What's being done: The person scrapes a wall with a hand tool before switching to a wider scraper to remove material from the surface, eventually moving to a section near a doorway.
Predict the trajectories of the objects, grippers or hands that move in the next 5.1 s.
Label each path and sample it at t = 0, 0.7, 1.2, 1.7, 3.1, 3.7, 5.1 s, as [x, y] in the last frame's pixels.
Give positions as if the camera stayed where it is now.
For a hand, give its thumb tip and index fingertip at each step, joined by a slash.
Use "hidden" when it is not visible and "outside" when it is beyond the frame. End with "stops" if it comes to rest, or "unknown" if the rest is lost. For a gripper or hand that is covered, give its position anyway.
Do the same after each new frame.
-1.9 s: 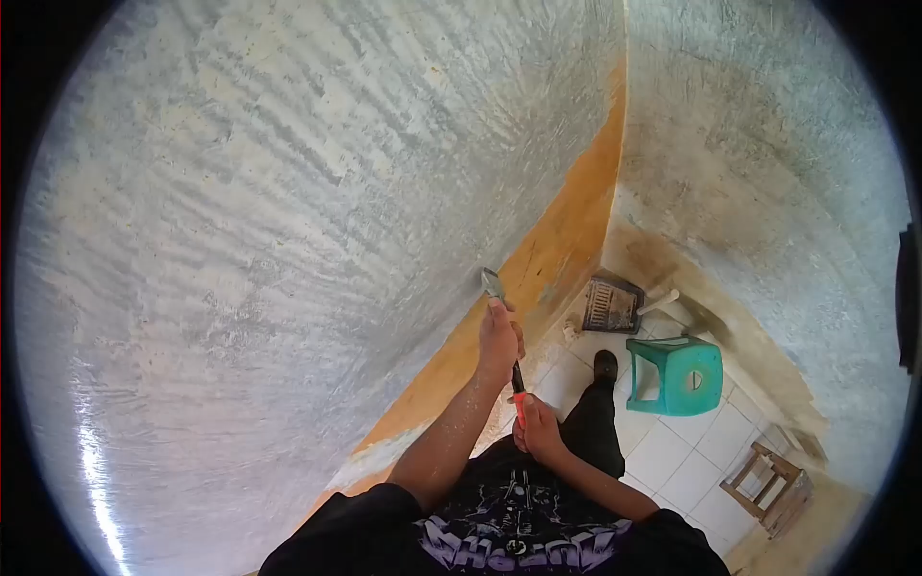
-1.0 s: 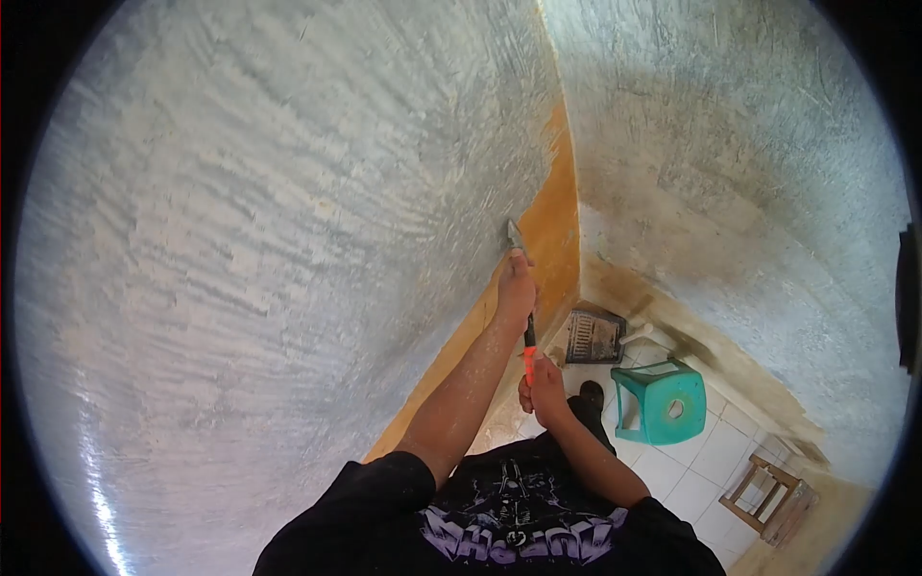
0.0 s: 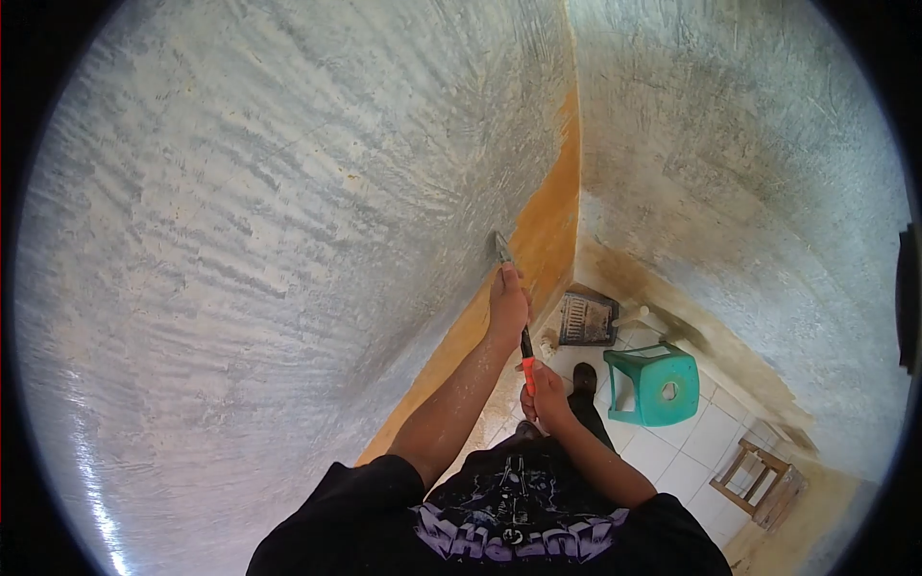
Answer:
scraper with black and orange handle: [524, 334] [531, 324] [528, 335] [525, 341] [548, 309] [544, 319] [554, 297]
left hand: [504, 266]/[518, 281] [510, 255]/[525, 271] [506, 266]/[523, 281] [501, 274]/[518, 290] [520, 239]/[537, 254] [507, 254]/[529, 264] [530, 229]/[543, 244]
right hand: [539, 362]/[518, 371] [543, 356]/[523, 366] [542, 367]/[525, 380] [543, 366]/[525, 380] [563, 339]/[545, 353] [563, 353]/[548, 357] [574, 333]/[553, 338]

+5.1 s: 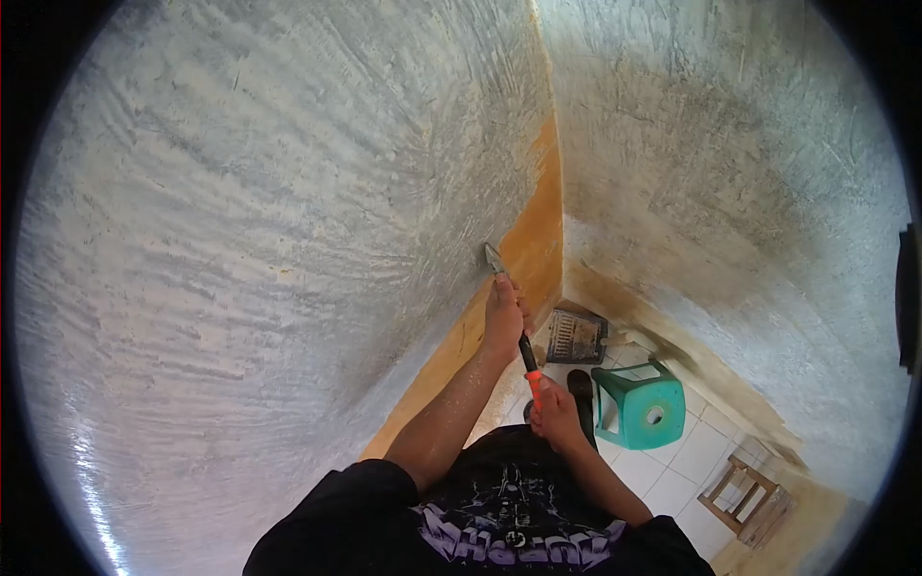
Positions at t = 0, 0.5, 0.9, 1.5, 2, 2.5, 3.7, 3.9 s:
scraper with black and orange handle: [523, 344] [518, 351] [524, 345] [532, 340] [526, 343] [517, 353] [512, 354] [505, 366]
left hand: [500, 275]/[514, 289] [494, 282]/[511, 297] [497, 276]/[516, 290] [505, 272]/[527, 282] [505, 270]/[524, 282] [497, 282]/[515, 295] [494, 289]/[510, 301] [486, 301]/[505, 312]
right hand: [542, 382]/[523, 383] [541, 388]/[522, 388] [544, 383]/[527, 384] [552, 373]/[535, 375] [542, 378]/[521, 382] [530, 386]/[513, 389] [525, 385]/[506, 387] [521, 395]/[501, 397]

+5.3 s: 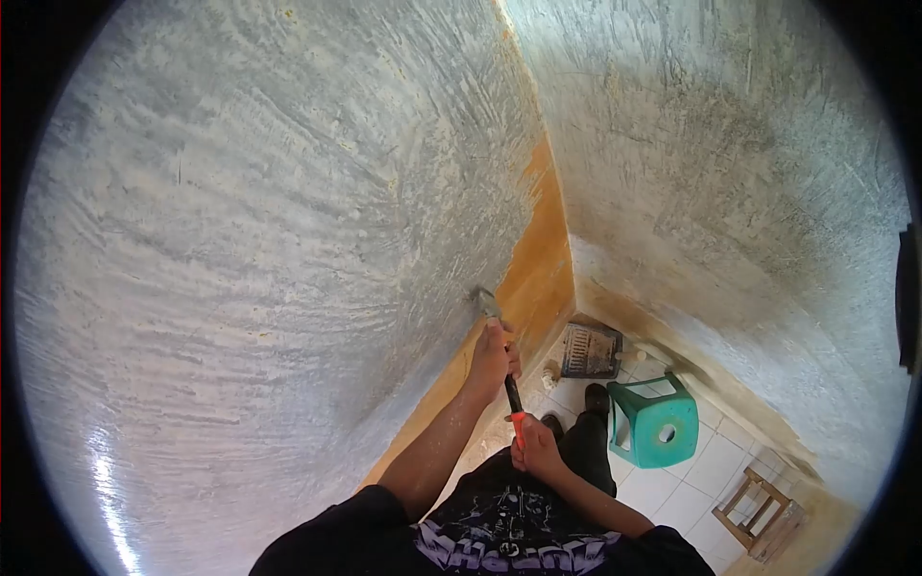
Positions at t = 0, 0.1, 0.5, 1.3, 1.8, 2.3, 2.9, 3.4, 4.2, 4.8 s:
scraper with black and orange handle: [510, 384] [519, 370] [517, 373] [524, 371] [534, 360] [538, 347] [552, 320] [527, 431] [516, 377] [545, 319]
left hand: [493, 317]/[512, 332] [504, 303]/[521, 317] [500, 306]/[518, 320] [498, 302]/[520, 317] [506, 290]/[528, 304] [513, 277]/[535, 291] [530, 246]/[551, 262] [488, 397]/[506, 401] [459, 380]/[485, 372] [497, 325]/[514, 315]
right hand: [526, 417]/[506, 423] [534, 405]/[513, 411] [531, 407]/[512, 410] [544, 401]/[526, 407] [552, 394]/[534, 403] [556, 379]/[536, 388] [567, 358]/[547, 364] [554, 463]/[556, 461] [568, 378]/[592, 389] [589, 312]/[616, 312]

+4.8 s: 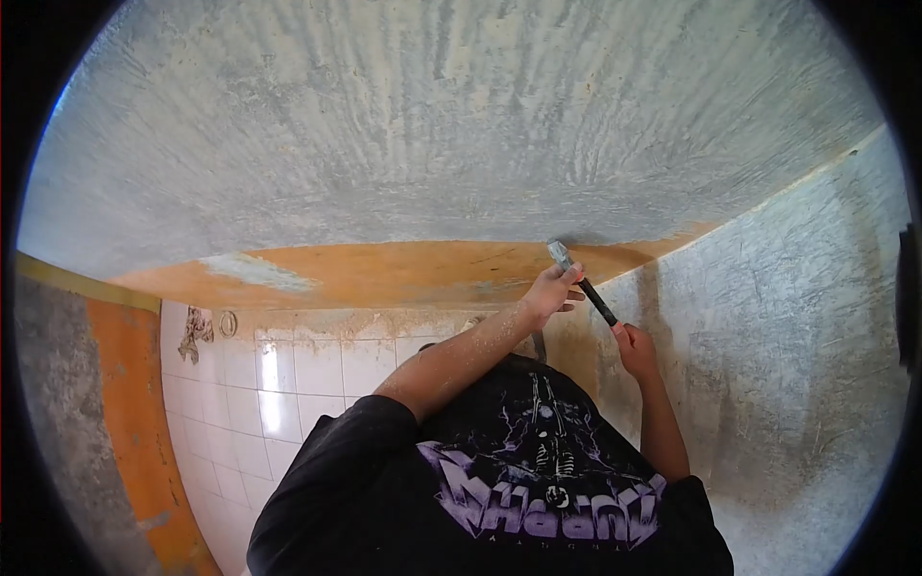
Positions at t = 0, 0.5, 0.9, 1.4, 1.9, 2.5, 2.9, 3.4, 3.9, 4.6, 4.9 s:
scraper with black and orange handle: [594, 297] [585, 292] [600, 294] [602, 294] [595, 293] [602, 298] [553, 290] [486, 286] [501, 292] stops
left hand: [577, 264]/[582, 271] [566, 258]/[572, 264] [584, 265]/[589, 268] [585, 264]/[589, 267] [575, 262]/[579, 268] [585, 265]/[586, 270] [532, 260]/[536, 267] [458, 256]/[470, 261] [478, 259]/[487, 265] [477, 261]/[489, 268] [473, 255]/[485, 261]
right hand: [616, 326]/[624, 345] [611, 318]/[619, 337] [624, 325]/[631, 343] [626, 322]/[634, 340] [620, 322]/[629, 338] [622, 328]/[627, 346] [583, 319]/[593, 336] [523, 322]/[529, 333] [536, 327]/[538, 336] stops

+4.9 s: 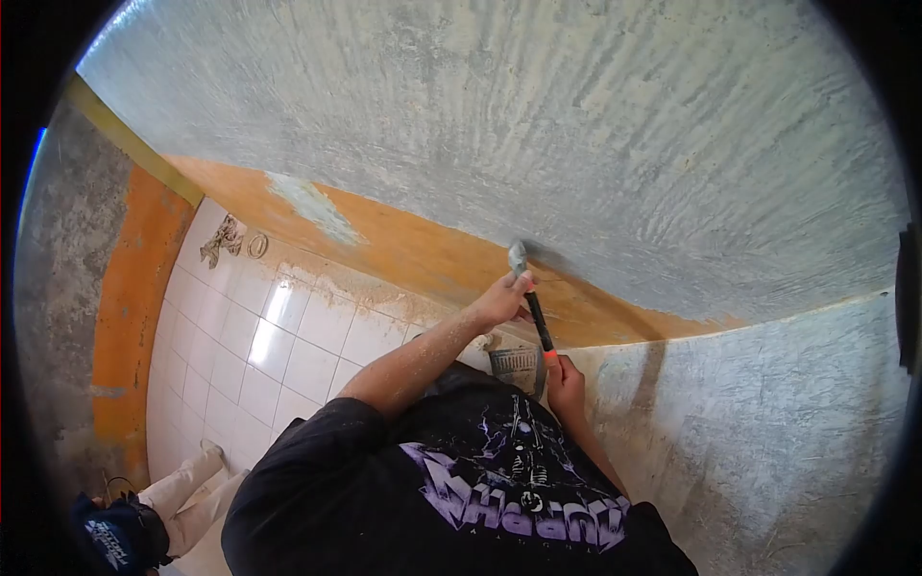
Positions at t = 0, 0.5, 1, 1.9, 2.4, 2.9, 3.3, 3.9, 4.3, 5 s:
scraper with black and orange handle: [537, 317] [498, 296] [442, 272] [392, 254] [386, 253] [392, 260] [380, 256] [400, 270] [451, 284] [433, 273]
left hand: [528, 270]/[534, 280] [485, 254]/[496, 264] [425, 232]/[440, 245] [377, 214]/[390, 225] [377, 214]/[386, 221] [384, 218]/[394, 224] [373, 218]/[381, 226] [397, 228]/[406, 235] [446, 251]/[450, 258] [427, 240]/[434, 249]
right hand: [553, 356]/[550, 365] [519, 338]/[519, 346] [461, 316]/[468, 323] [408, 296]/[418, 305] [401, 292]/[411, 304] [404, 299]/[412, 311] [391, 292]/[401, 304] [407, 308]/[412, 319] [462, 331]/[460, 345] [448, 319]/[453, 328]

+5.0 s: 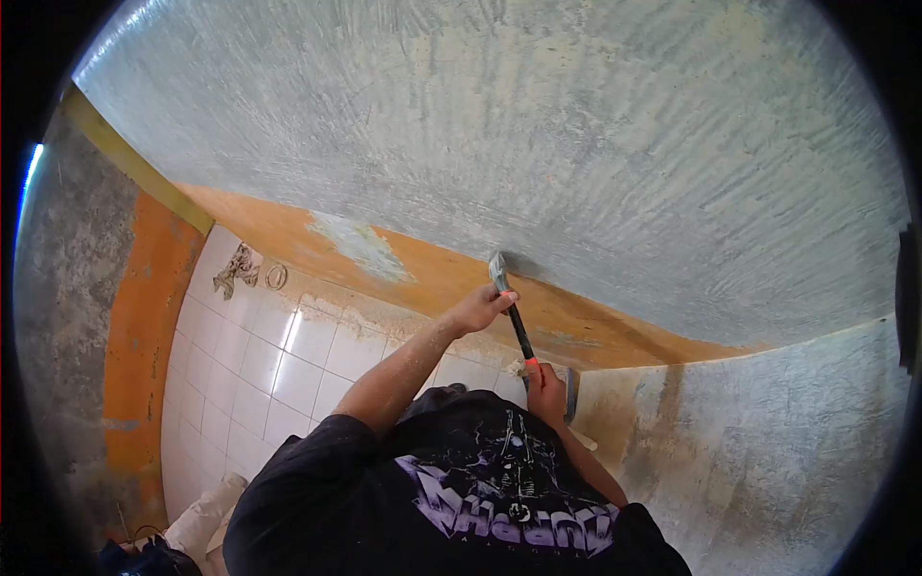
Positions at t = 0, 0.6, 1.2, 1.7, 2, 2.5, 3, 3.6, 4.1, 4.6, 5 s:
scraper with black and orange handle: [517, 324] [528, 329] [511, 320] [540, 334] [487, 315] [461, 303] [422, 291] [397, 286] [397, 289] [401, 290] [426, 283]
left hand: [518, 295]/[517, 300] [528, 300]/[522, 305] [506, 291]/[503, 290] [539, 301]/[538, 304] [482, 281]/[483, 287] [453, 276]/[453, 282] [417, 266]/[417, 274] [388, 255]/[391, 264] [387, 261]/[390, 269] [394, 253]/[403, 261] [423, 238]/[432, 245]
right hand: [533, 366]/[534, 373] [539, 369]/[541, 378] [529, 361]/[531, 367] [553, 381]/[545, 382] [506, 361]/[504, 362] [481, 349]/[481, 354] [439, 339]/[441, 345] [411, 327]/[415, 336] [409, 328]/[416, 338] [418, 332]/[407, 345] [451, 333]/[425, 349]

